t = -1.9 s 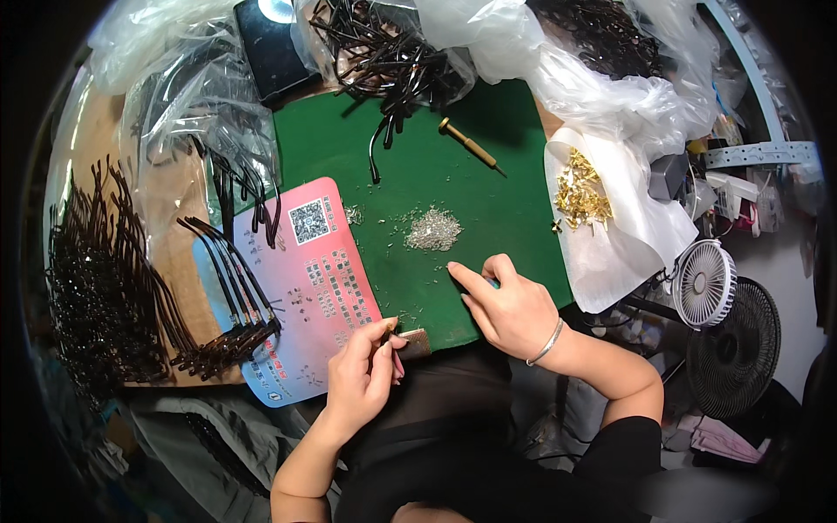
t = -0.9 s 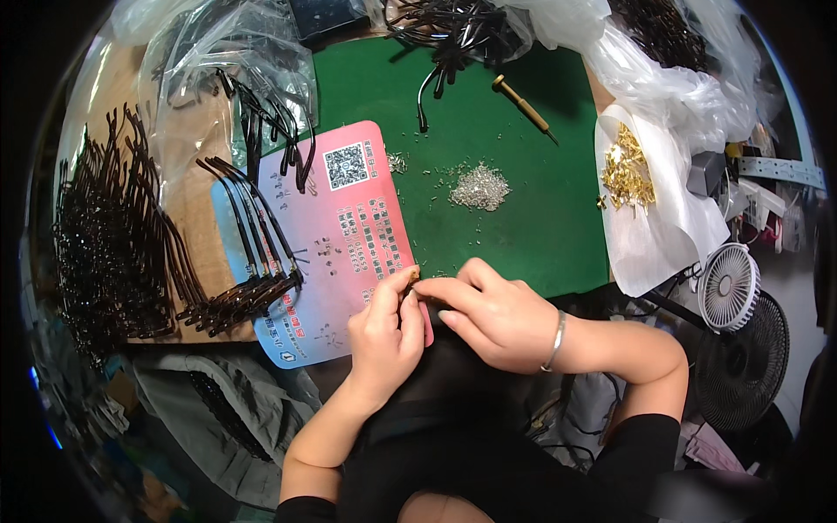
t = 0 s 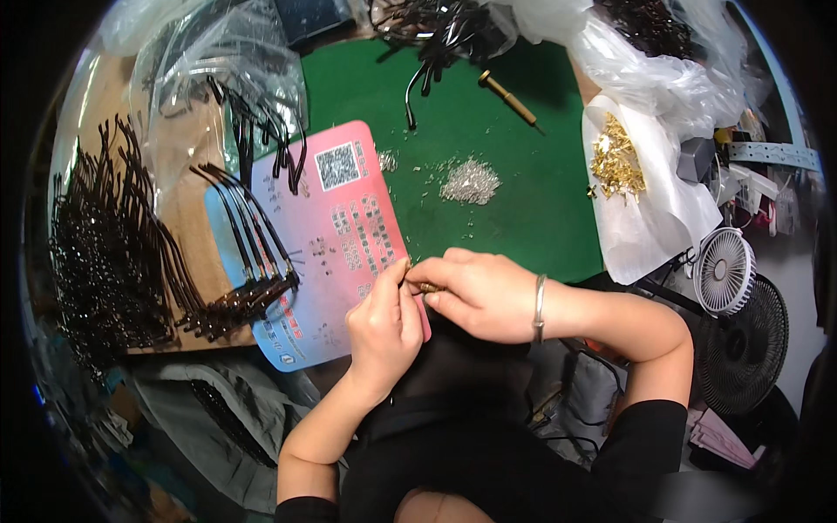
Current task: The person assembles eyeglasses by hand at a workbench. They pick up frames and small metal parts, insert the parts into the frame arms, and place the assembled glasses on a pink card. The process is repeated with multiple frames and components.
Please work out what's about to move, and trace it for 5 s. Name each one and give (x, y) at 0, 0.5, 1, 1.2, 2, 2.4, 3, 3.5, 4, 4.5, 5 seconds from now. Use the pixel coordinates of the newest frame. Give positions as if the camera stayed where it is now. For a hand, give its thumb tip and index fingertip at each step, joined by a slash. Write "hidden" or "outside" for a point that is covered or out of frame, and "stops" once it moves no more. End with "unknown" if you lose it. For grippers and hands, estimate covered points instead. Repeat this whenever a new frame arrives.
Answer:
brass screwdriver with blue-grey grip: (429, 288) (477, 266) (484, 264) (482, 264) (597, 174) (509, 290) (491, 308) (493, 290) (514, 247) (509, 249) (473, 274)
dark temple arm with white lettering: (403, 288) (435, 133) (402, 189) (386, 216) (324, 337) (422, 345) (410, 354) (402, 337) (395, 322) (389, 308) (400, 315)
dark temple arm: hidden hidden hidden (386, 50) (391, 319) (449, 325) (440, 348) (423, 316) (409, 288) stops
small gold hinge piece: hidden hidden hidden hidden hidden (472, 309) (449, 341) (433, 307) (421, 279) (405, 278) (407, 280)
left hand: (404, 283)/(404, 260) (434, 143)/(434, 124) (401, 60)/(381, 52) (427, 72)/(400, 70) (368, 328)/(360, 307) (449, 337)/(459, 316) (444, 351)/(456, 351) (433, 339)/(449, 316) (409, 295)/(417, 270) (397, 299)/(403, 273) (399, 303)/(400, 265)
right hand: (433, 298)/(415, 280) (478, 285)/(466, 254) (477, 278)/(470, 255) (475, 277)/(470, 253) (593, 186)/(595, 182) (473, 319)/(472, 305) (460, 347)/(460, 338) (479, 319)/(479, 272) (498, 264)/(484, 231) (496, 266)/(474, 235) (442, 318)/(423, 292)

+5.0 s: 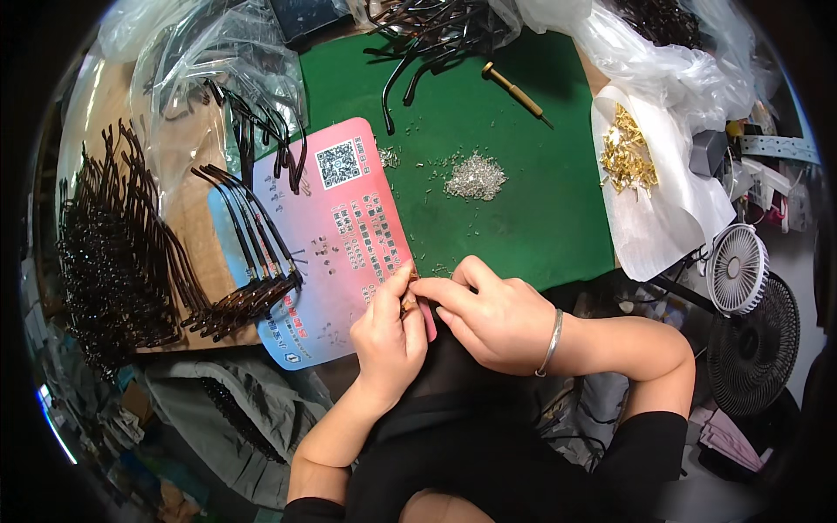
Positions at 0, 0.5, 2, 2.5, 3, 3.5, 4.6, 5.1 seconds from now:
brass screwdriver with blue-grey grip: (481, 270) (439, 298) (642, 53) (586, 110) (430, 335) (474, 314) (466, 250) (463, 243)
dark temple arm with white lettering: (405, 311) (408, 306) (350, 336) (392, 334) (376, 334) (395, 339) (400, 347) (399, 347)
dark temple arm: (409, 285) (409, 283) (393, 292) (341, 290) (291, 288) (323, 315) (341, 350) (346, 344)
dark eyeglass frame front: hidden hidden (627, 34) (576, 121) (419, 329) (425, 333) (395, 335) (395, 343)
left hand: (405, 299)/(405, 260) (407, 294)/(407, 258) (381, 268)/(385, 268) (375, 268)/(369, 262) (368, 264)/(366, 261) (380, 274)/(378, 268) (379, 282)/(382, 277) (375, 297)/(383, 275)
right hand: (448, 315)/(429, 288) (438, 296)/(414, 278) (623, 59)/(625, 56) (586, 122)/(592, 111) (444, 344)/(438, 331) (459, 332)/(447, 307) (454, 282)/(434, 238) (454, 268)/(420, 231)

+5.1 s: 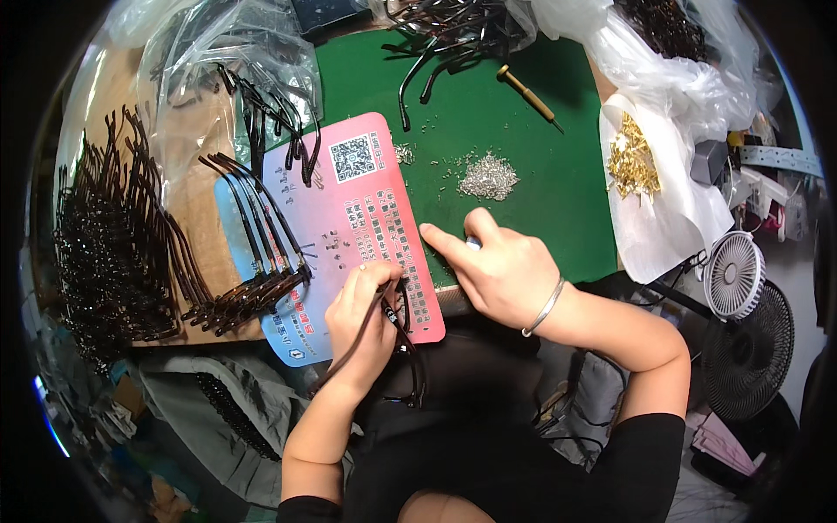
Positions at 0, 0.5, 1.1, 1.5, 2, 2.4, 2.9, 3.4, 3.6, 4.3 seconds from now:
brass screwdriver with blue-grey grip: (473, 242) (466, 239) (456, 273) (452, 272) (469, 269) (483, 266) (501, 262) (488, 264) (486, 262) (477, 259)
dark temple arm with white lettering: (407, 344) (409, 344) (395, 348) (402, 345) (405, 347) (405, 300) (326, 333) (431, 381) (421, 385) (345, 372)
dark temple arm: (353, 340) (340, 325) (329, 293) (338, 290) (339, 271) (328, 289) (329, 209) (342, 221) (331, 255) (323, 182)
dark eyeglass frame front: (403, 340) (402, 338) (394, 343) (399, 339) (400, 339) (399, 284) (391, 265) (394, 260) (392, 259) (390, 246)
left hand: (383, 293)/(394, 272) (376, 289)/(393, 266) (381, 285)/(397, 264) (381, 280)/(394, 259) (389, 273)/(393, 263) (366, 226)/(366, 210) (347, 279)/(348, 266) (437, 354)/(439, 344) (424, 344)/(428, 333) (422, 324)/(412, 317)
right hand: (464, 266)/(432, 228) (455, 264)/(436, 220) (446, 302)/(412, 278) (447, 295)/(418, 266) (438, 289)/(414, 259) (465, 296)/(448, 263) (482, 284)/(468, 258) (474, 279)/(457, 253) (473, 279)/(455, 251) (473, 280)/(444, 245)

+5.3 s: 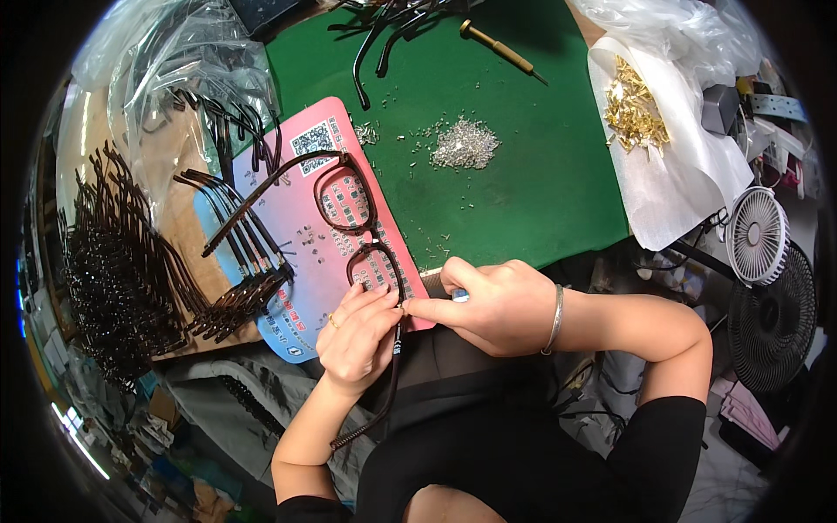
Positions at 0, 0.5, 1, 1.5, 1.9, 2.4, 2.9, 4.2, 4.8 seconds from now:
brass screwdriver with blue-grey grip: (459, 294) (444, 288) (456, 269) (469, 248) (482, 238) (482, 229) (486, 229) (606, 85) (604, 94)
dark temple arm with white lettering: (388, 392) (379, 386) (335, 380) (172, 381) hidden hidden hidden hidden hidden
dark temple arm: (265, 186) (267, 183) (253, 147) (154, 336) hidden hidden hidden hidden hidden
dark eyeglass frame front: (364, 235) (364, 232) (361, 237) (201, 437) hidden hidden hidden hidden hidden
small stack of assembled eyeglasses: (241, 301) (241, 301) (241, 301) (241, 301) (240, 319) (176, 323) (114, 216) hidden hidden
dark temple arm with white lettering: hidden hidden hidden hidden hidden hidden hidden (183, 153) (283, 319)
left hand: (392, 309)/(394, 310) (396, 307)/(392, 308) (401, 316)/(389, 322) (208, 434)/(191, 399) (296, 302)/(261, 277) (174, 329)/(159, 306) (118, 221)/(120, 203) (189, 182)/(197, 181) (278, 302)/(265, 279)
right hand: (447, 320)/(424, 306) (450, 308)/(414, 289) (468, 299)/(441, 268) (472, 262)/(457, 236) (483, 251)/(468, 229) (481, 238)/(471, 222) (481, 238)/(473, 219) (603, 94)/(597, 89) (603, 102)/(608, 101)

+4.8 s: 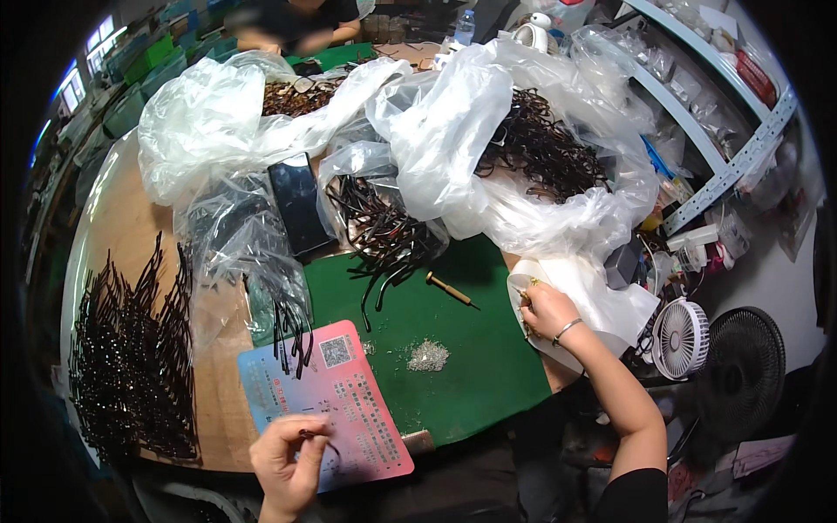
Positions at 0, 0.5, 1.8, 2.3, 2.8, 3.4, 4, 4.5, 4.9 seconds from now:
brass screwdriver with blue-grey grip: (526, 298) (465, 421) (443, 434) (455, 397) (470, 391) (470, 390) (441, 415) (415, 437) (412, 434)
dark temple arm with white lettering: (320, 442) (420, 449) (425, 470) (386, 435) (389, 435) (387, 435) (384, 433) (391, 435) (392, 433)
small gold hinge piece: hidden (431, 439) hidden (389, 427) stops
left hand: (319, 432)/(313, 418) (419, 458)/(426, 442) (426, 473)/(436, 450) (388, 441)/(388, 423) (391, 438)/(391, 422) (387, 440)/(388, 423) (391, 437)/(390, 421) stops
right hand: (524, 305)/(529, 302) (445, 432)/(443, 423) (432, 468)/(431, 440) (453, 414)/(448, 375) (460, 404)/(442, 381) (463, 405)/(443, 380) (456, 412)/(437, 392) (414, 443)/(397, 428) (408, 440)/(397, 435)

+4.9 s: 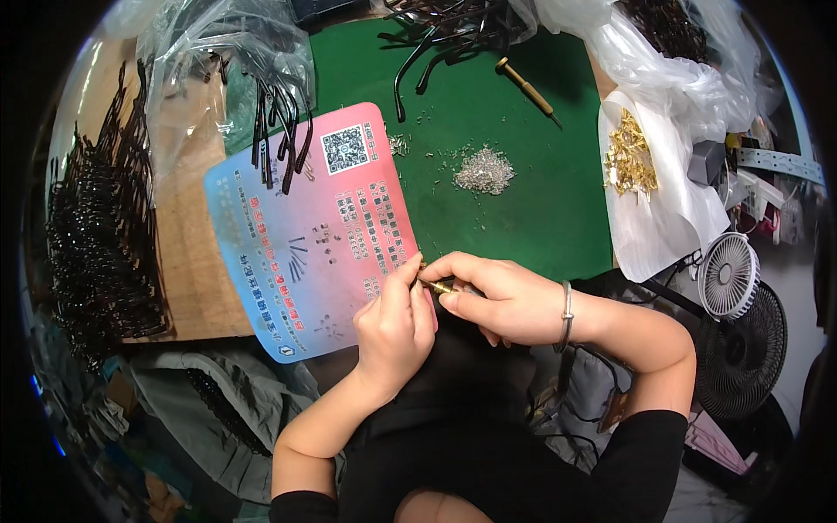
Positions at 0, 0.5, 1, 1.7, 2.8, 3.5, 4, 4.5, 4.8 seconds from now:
brass screwdriver with blue-grey grip: (447, 286) (467, 263) (484, 242) (611, 147) (531, 267) (521, 255) (525, 275) (489, 283) (531, 236)
dark temple arm with white lettering: (417, 278) (415, 278) (412, 24) (389, 267) (431, 337) (431, 326) (429, 330) (442, 330) (412, 296)
dark temple arm: hidden hidden (413, 38) (430, 256) (467, 314) (463, 300) (470, 310) (460, 319) (425, 268)
small gold hinge piece: (422, 267) (423, 262) (412, 17) hidden (434, 305) (431, 296) (432, 304) (447, 327) (414, 289)
small gold hinge piece: hidden hidden hidden hidden (477, 290) (475, 277) (478, 298) (448, 273) (434, 261)
left hand: (417, 280)/(414, 256) (412, 278)/(413, 251) (418, 53)/(403, 37) (424, 264)/(416, 256) (461, 315)/(478, 298) (457, 304)/(472, 296) (461, 316)/(476, 310) (448, 326)/(464, 300) (416, 285)/(424, 255)
right hand: (443, 296)/(424, 283) (455, 312)/(436, 276) (485, 267)/(479, 234) (607, 155)/(614, 155) (484, 288)/(483, 283) (479, 275)/(472, 261) (488, 291)/(474, 284) (476, 304)/(474, 263) (517, 257)/(506, 217)

